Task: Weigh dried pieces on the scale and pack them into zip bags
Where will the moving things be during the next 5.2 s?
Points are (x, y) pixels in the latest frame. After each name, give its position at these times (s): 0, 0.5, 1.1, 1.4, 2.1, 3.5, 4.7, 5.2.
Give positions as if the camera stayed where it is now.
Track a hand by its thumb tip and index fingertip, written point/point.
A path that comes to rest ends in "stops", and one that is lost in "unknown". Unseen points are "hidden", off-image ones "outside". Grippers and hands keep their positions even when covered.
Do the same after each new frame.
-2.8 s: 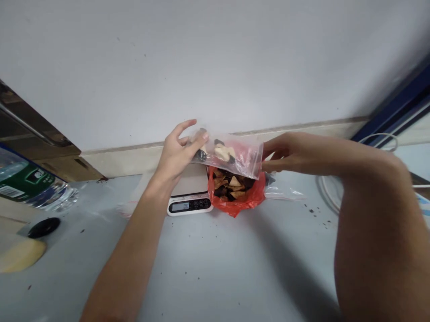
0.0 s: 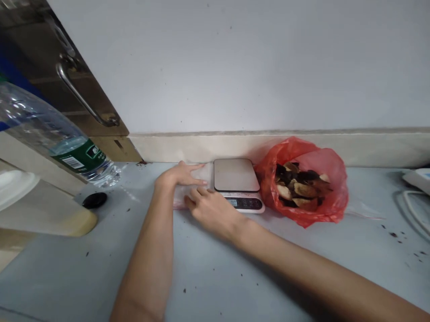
clear zip bag: (195, 182) (221, 184) stops
clear zip bag: (363, 208) (363, 208) (363, 208) (363, 208) hidden (282, 160) (301, 138) (332, 145)
pale rounded dried piece: hidden hidden hidden hidden hidden hidden (244, 137) (291, 134)
left hand: (207, 184)/(201, 165) (216, 165)/(210, 149) (320, 179)/(321, 185) (317, 181)/(316, 184) (315, 140)/(307, 143) (276, 173)/(271, 180) (258, 126)/(246, 120) (303, 133)/(294, 130)
right hand: (196, 205)/(190, 206) (280, 166)/(277, 160) (341, 180)/(376, 181) (338, 179)/(356, 185) unknown

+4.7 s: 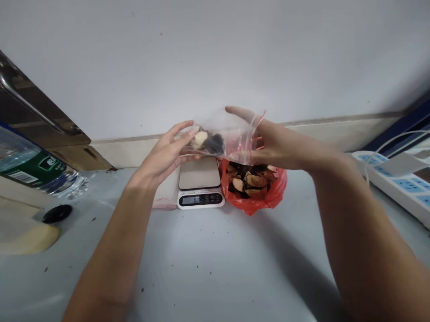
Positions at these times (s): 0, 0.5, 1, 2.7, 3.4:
clear zip bag: (225, 139) (248, 143) (258, 124) (143, 173) (158, 188)
pale rounded dried piece: (200, 139) (239, 132) (245, 162) (240, 165) (240, 165)
left hand: (199, 128)/(197, 122) (238, 132)/(234, 130) (257, 132)/(261, 112) (138, 158)/(137, 173) (173, 185)/(173, 169)
right hand: (227, 159)/(221, 116) (274, 154)/(283, 150) (273, 144)/(281, 151) (151, 173)/(152, 182) (153, 221)/(152, 219)

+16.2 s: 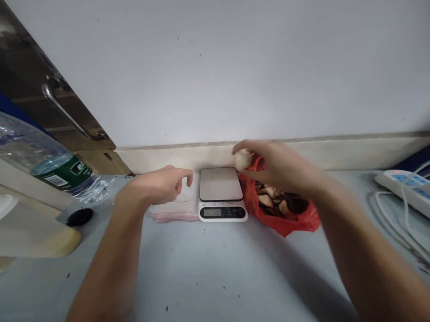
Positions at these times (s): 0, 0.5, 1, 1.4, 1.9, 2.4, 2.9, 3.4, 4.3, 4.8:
pale rounded dried piece: (243, 159) (225, 179) stops
brown dried peel piece: hidden hidden hidden (258, 162) (241, 177) (225, 191) (225, 191) (225, 191) (225, 191) (222, 192)
dark and tan dried peel piece: hidden hidden hidden hidden hidden hidden (269, 167) (273, 165) (210, 185) (210, 185)
left hand: (167, 196)/(185, 190) (176, 200)/(187, 192) (193, 199)/(192, 193) (193, 198)/(190, 192) (200, 200)/(204, 188) (211, 199)/(211, 194) (200, 197)/(200, 189) (200, 197)/(201, 188) (173, 207)/(183, 196) (162, 190)/(177, 187)
right hand: (254, 169)/(240, 165) (263, 170)/(254, 169) (279, 184)/(275, 184) (267, 171)/(257, 174) unknown

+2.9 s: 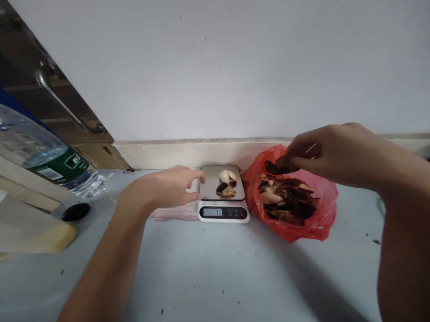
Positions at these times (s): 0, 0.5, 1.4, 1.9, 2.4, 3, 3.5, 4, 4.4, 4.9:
clear zip bag: (176, 209) (176, 209) (176, 209) (173, 193) (174, 189) (198, 170) (207, 169) (193, 185) (195, 184) (181, 174)
pale rounded dried piece: (228, 177) (228, 177) (228, 177) (228, 177) (228, 177) (228, 177) (228, 177) (230, 180) (238, 172) (193, 166)
brown dried peel piece: (226, 191) (226, 191) (226, 191) (223, 192) (226, 192) (226, 192) (226, 192) (222, 187) (223, 176) hidden
dark and tan dried peel piece: (275, 167) (280, 165) (210, 184) stops
left hand: (199, 195)/(200, 187) (200, 196)/(201, 186) (171, 205)/(182, 193) (160, 188)/(175, 184) (162, 186)/(182, 177) (193, 156)/(195, 148) (211, 192)/(214, 141) (194, 203)/(201, 174) (202, 204)/(203, 178) (193, 189)/(193, 167)
right hand: (295, 160)/(287, 166) (288, 160)/(285, 166) (250, 156)/(246, 163) (231, 193)/(236, 202) (254, 173)/(264, 183) (211, 171)/(221, 188) (220, 156)/(226, 161) (229, 186)/(226, 190) (234, 176)/(231, 187) (212, 172)/(207, 166)

